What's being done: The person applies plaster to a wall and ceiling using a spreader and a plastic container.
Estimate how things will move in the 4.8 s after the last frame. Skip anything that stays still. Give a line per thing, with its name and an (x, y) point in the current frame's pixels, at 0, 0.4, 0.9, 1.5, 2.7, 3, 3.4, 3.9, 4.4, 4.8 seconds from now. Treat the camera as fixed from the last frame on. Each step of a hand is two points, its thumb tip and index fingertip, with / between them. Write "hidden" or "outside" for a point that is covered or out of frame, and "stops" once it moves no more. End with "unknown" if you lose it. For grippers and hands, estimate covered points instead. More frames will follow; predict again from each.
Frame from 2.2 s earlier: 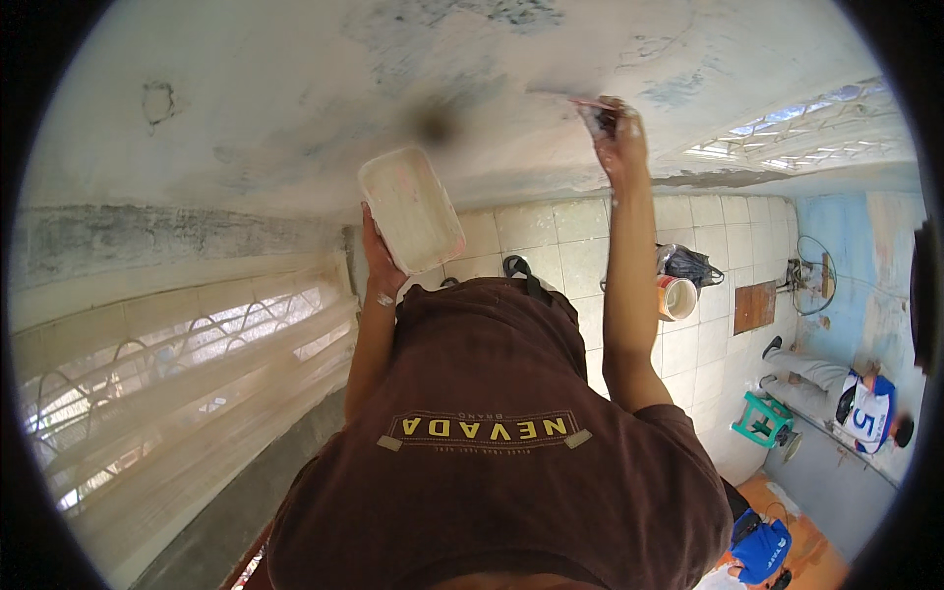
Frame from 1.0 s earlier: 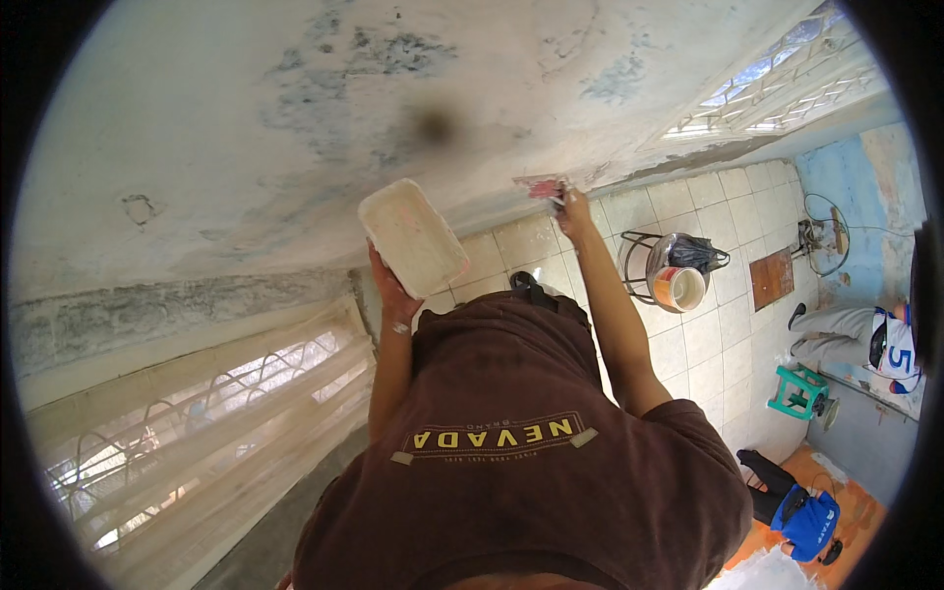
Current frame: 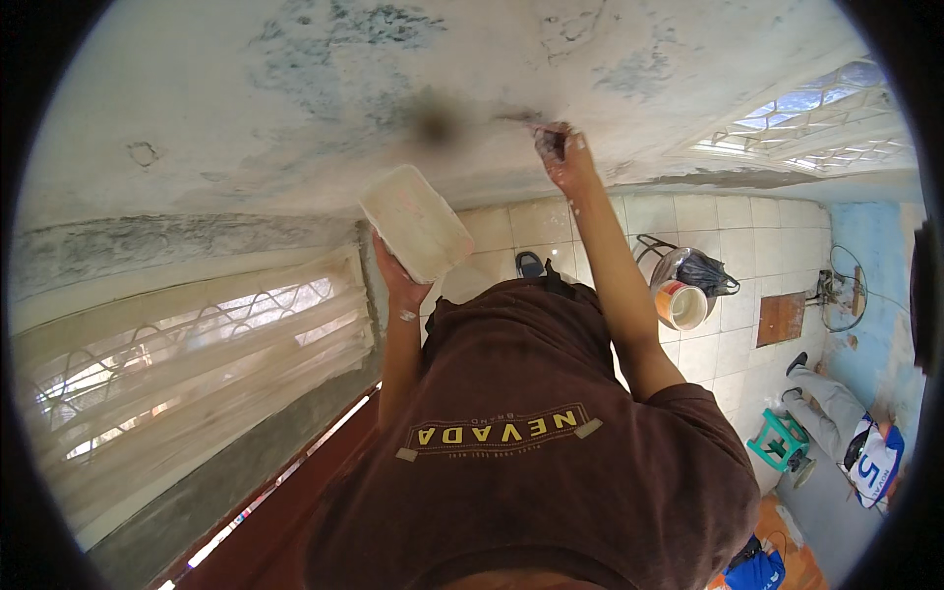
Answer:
rectangular plastic plaster container: (416, 223) (415, 238) (414, 242) (397, 275) (327, 268) (329, 265) (327, 281) (325, 288) (360, 281) (379, 292)
red plaster spreader: (540, 131) (578, 163) (580, 124) (484, 173) (467, 115) (600, 94) (499, 220) (432, 221) (387, 280) (399, 283)
left hand: (375, 230)/(406, 204) (379, 247)/(406, 221) (373, 257)/(399, 229) (360, 295)/(380, 264) (293, 285)/(318, 257) (292, 276)/(320, 252) (293, 288)/(319, 269) (295, 296)/(318, 278) (324, 272)/(357, 259) (344, 279)/(377, 267)
right hand: (559, 124)/(543, 128) (588, 155)/(577, 153) (592, 121)/(581, 113) (499, 165)/(482, 170) (489, 108)/(469, 107) (611, 113)/(611, 92) (497, 221)/(499, 221) (448, 236)/(445, 232) (399, 284)/(410, 252) (405, 268)/(408, 262)

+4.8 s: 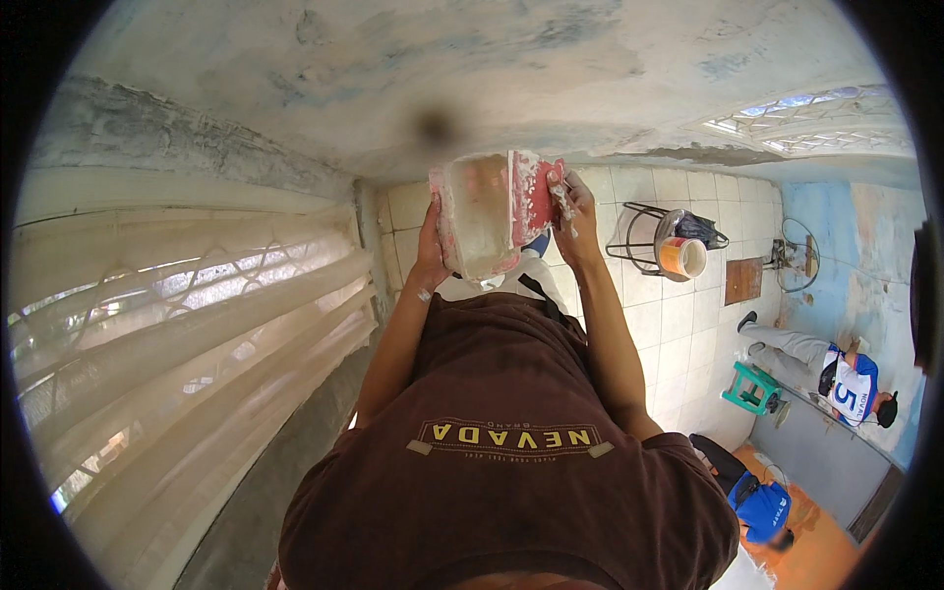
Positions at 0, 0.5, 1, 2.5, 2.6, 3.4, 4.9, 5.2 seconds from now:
rectangular plastic plaster container: (476, 215) (506, 232) (495, 216) hidden hidden (413, 245) (416, 254) (420, 252)
red plaster spreader: (534, 195) (560, 139) (540, 143) (535, 175) (532, 171) (556, 104) (506, 88) (442, 112)
left hand: (434, 198)/(468, 190) (467, 212)/(484, 209) (462, 189)/(489, 185) unknown
right hand: (553, 175)/(542, 174) (587, 140)/(577, 140) (563, 188)/(550, 160) (541, 169)/(529, 165) (541, 164)/(530, 159) (569, 126)/(564, 110) (500, 87)/(513, 88) (456, 130)/(464, 116)

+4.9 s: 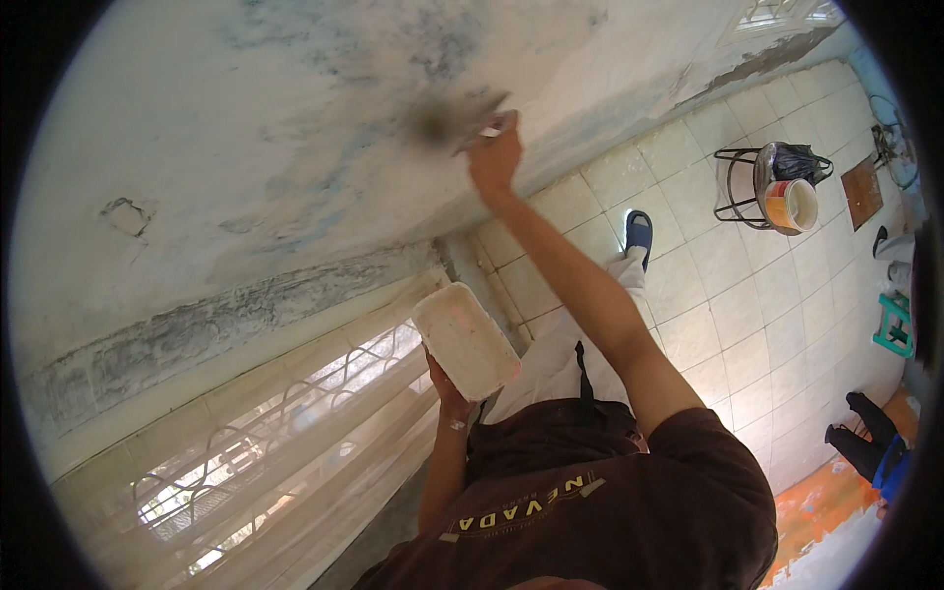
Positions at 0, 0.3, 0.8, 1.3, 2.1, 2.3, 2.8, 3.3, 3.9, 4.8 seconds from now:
rectangular plastic plaster container: (466, 341) (466, 340) (479, 279) (481, 257) (436, 322) (437, 328) (432, 326) (430, 351) (437, 335) (439, 331)
red plaster spreader: (481, 125) (396, 223) (485, 299) (485, 295) (568, 210) (523, 154) (549, 159) (526, 148) (548, 105) (535, 123)
left hand: (429, 346)/(458, 321) (422, 346)/(451, 318) (436, 293)/(477, 251) (433, 278)/(479, 231) (402, 344)/(419, 312) (401, 347)/(424, 317) (399, 344)/(417, 317) (411, 364)/(411, 341) (410, 352)/(418, 322) (405, 344)/(418, 316)
right hand: (474, 128)/(489, 120) (418, 234)/(422, 211) (500, 289)/(496, 273) (497, 290)/(496, 274) (573, 203)/(568, 204) (518, 154)/(518, 147) (560, 157)/(559, 154) (536, 157)/(532, 154) (574, 102)/(559, 106) (548, 136)/(541, 127)

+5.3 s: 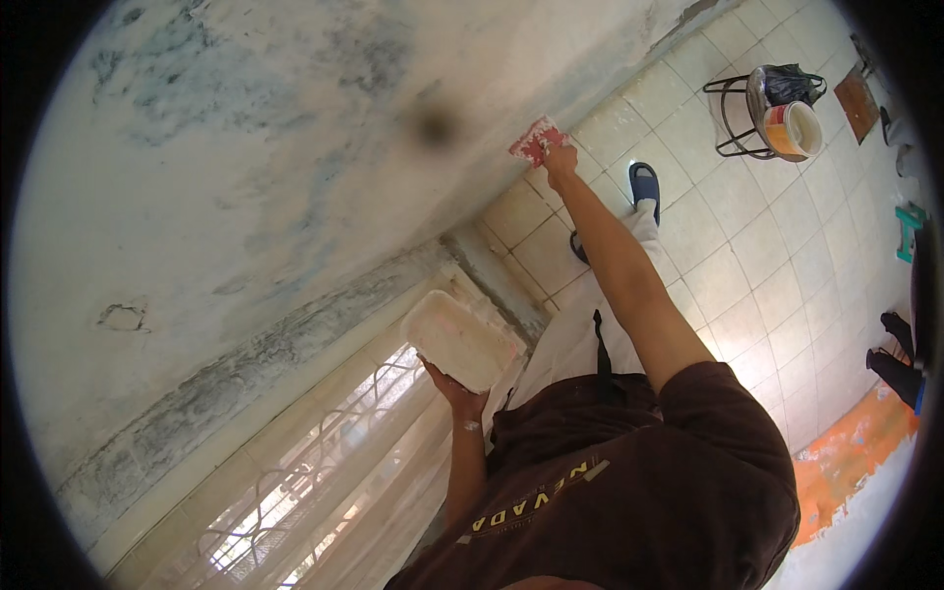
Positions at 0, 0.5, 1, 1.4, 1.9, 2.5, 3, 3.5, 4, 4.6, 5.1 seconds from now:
rectangular plastic plaster container: (459, 341) (466, 326) (453, 330) (440, 301) (445, 285) (495, 218) (548, 144) (562, 131) (570, 147) (578, 166) (539, 137)
red plaster spreader: (538, 143) (372, 156) (511, 106) outside (552, 44) outside (582, 111) (597, 161) (598, 143) (572, 109) (567, 168)
left hand: (461, 361)/(431, 335) (431, 344)/(447, 313) (449, 355)/(439, 318) (416, 331)/(418, 293) (408, 321)/(422, 276) (451, 263)/(462, 210) (506, 187)/(517, 122) (531, 194)/(542, 124) unknown
right hand: (538, 142)/(539, 143) (368, 165)/(373, 152) (515, 99)/(508, 101) outside (545, 36)/(543, 34) outside (608, 108)/(577, 74) (626, 160)/(605, 132) (619, 153)/(590, 121) (607, 121)/(553, 83) (597, 167)/(564, 140)

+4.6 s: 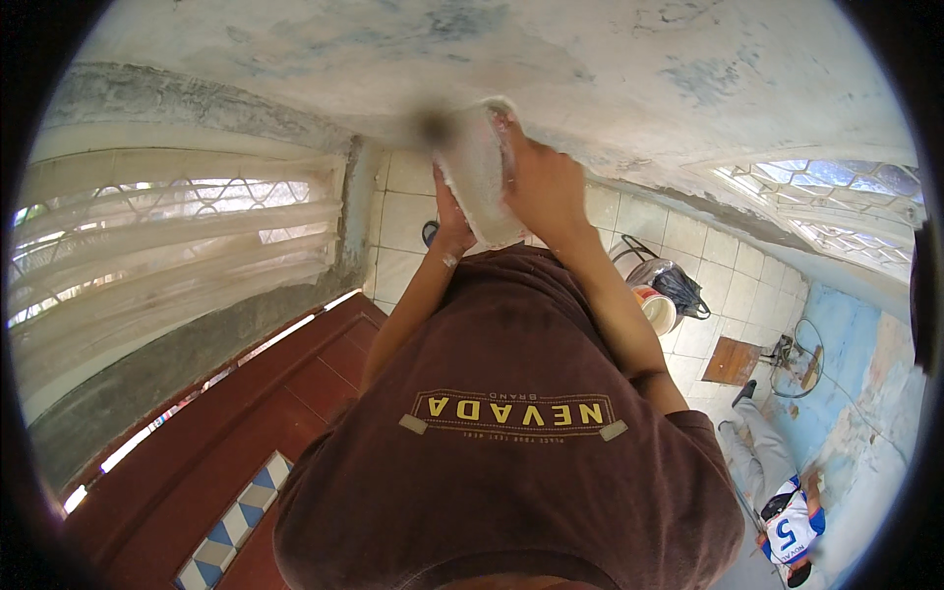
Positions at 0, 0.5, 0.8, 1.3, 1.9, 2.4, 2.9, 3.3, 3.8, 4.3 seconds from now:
rectangular plastic plaster container: (476, 174) (477, 142) (477, 164) (473, 155) (480, 156) (475, 175) (510, 175) (516, 183) (495, 193) (495, 184)
red plaster spreader: (503, 147) (467, 166) (515, 144) (488, 158) (486, 170) (512, 170) (519, 192) (521, 201) (521, 197) (506, 202)
left hand: (432, 156)/(478, 136) (431, 154)/(470, 135) (426, 156)/(477, 131) (425, 156)/(472, 131) (433, 160)/(480, 142) (435, 165)/(482, 142) (466, 171)/(508, 160) (476, 174)/(526, 170) (453, 178)/(508, 166) (451, 174)/(501, 164)
right hand: (511, 169)/(511, 128) (481, 181)/(482, 154) (524, 165)/(526, 131) (498, 179)/(506, 146) (489, 185)/(501, 165) (514, 184)/(522, 169) (523, 200)/(533, 184) (524, 216)/(533, 201) (526, 206)/(534, 192) (513, 214)/(519, 201)

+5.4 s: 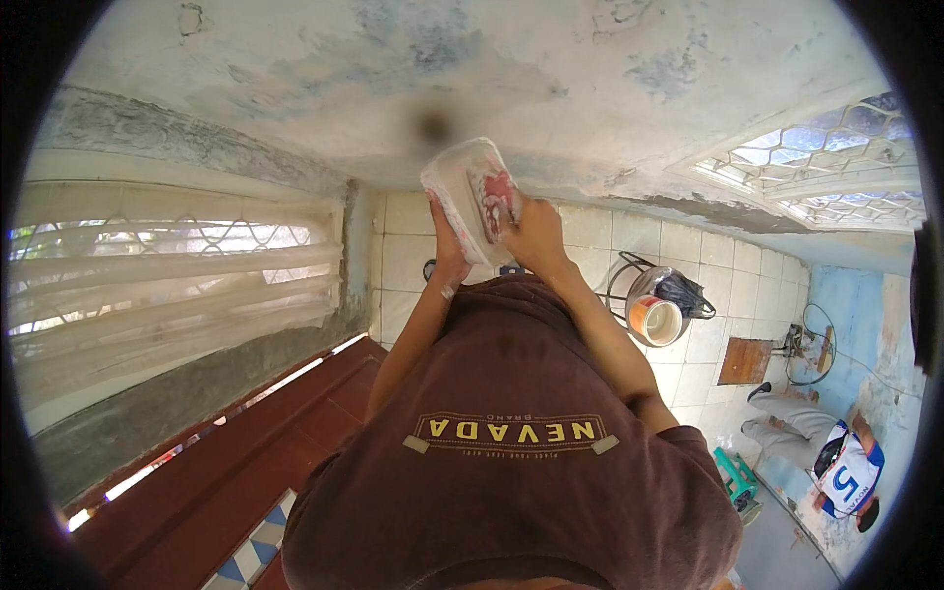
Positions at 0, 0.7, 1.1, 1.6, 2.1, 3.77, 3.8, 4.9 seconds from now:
rectangular plastic plaster container: (469, 206) (476, 205) (457, 207) (441, 218) (426, 229) (443, 185) (443, 185) (458, 189)
red plaster spreader: (494, 198) (499, 207) (534, 201) (557, 185) (601, 91) (555, 154) (555, 156) (582, 135)
left hand: (427, 194)/(466, 172) (431, 205)/(463, 182) (417, 210)/(448, 186) unknown
right hand: (500, 208)/(507, 199) (504, 212)/(508, 204) (551, 201)/(540, 201) (579, 192)/(570, 191) (610, 89)/(604, 92) (573, 161)/(566, 157) (575, 166)/(568, 162) (595, 132)/(591, 135)

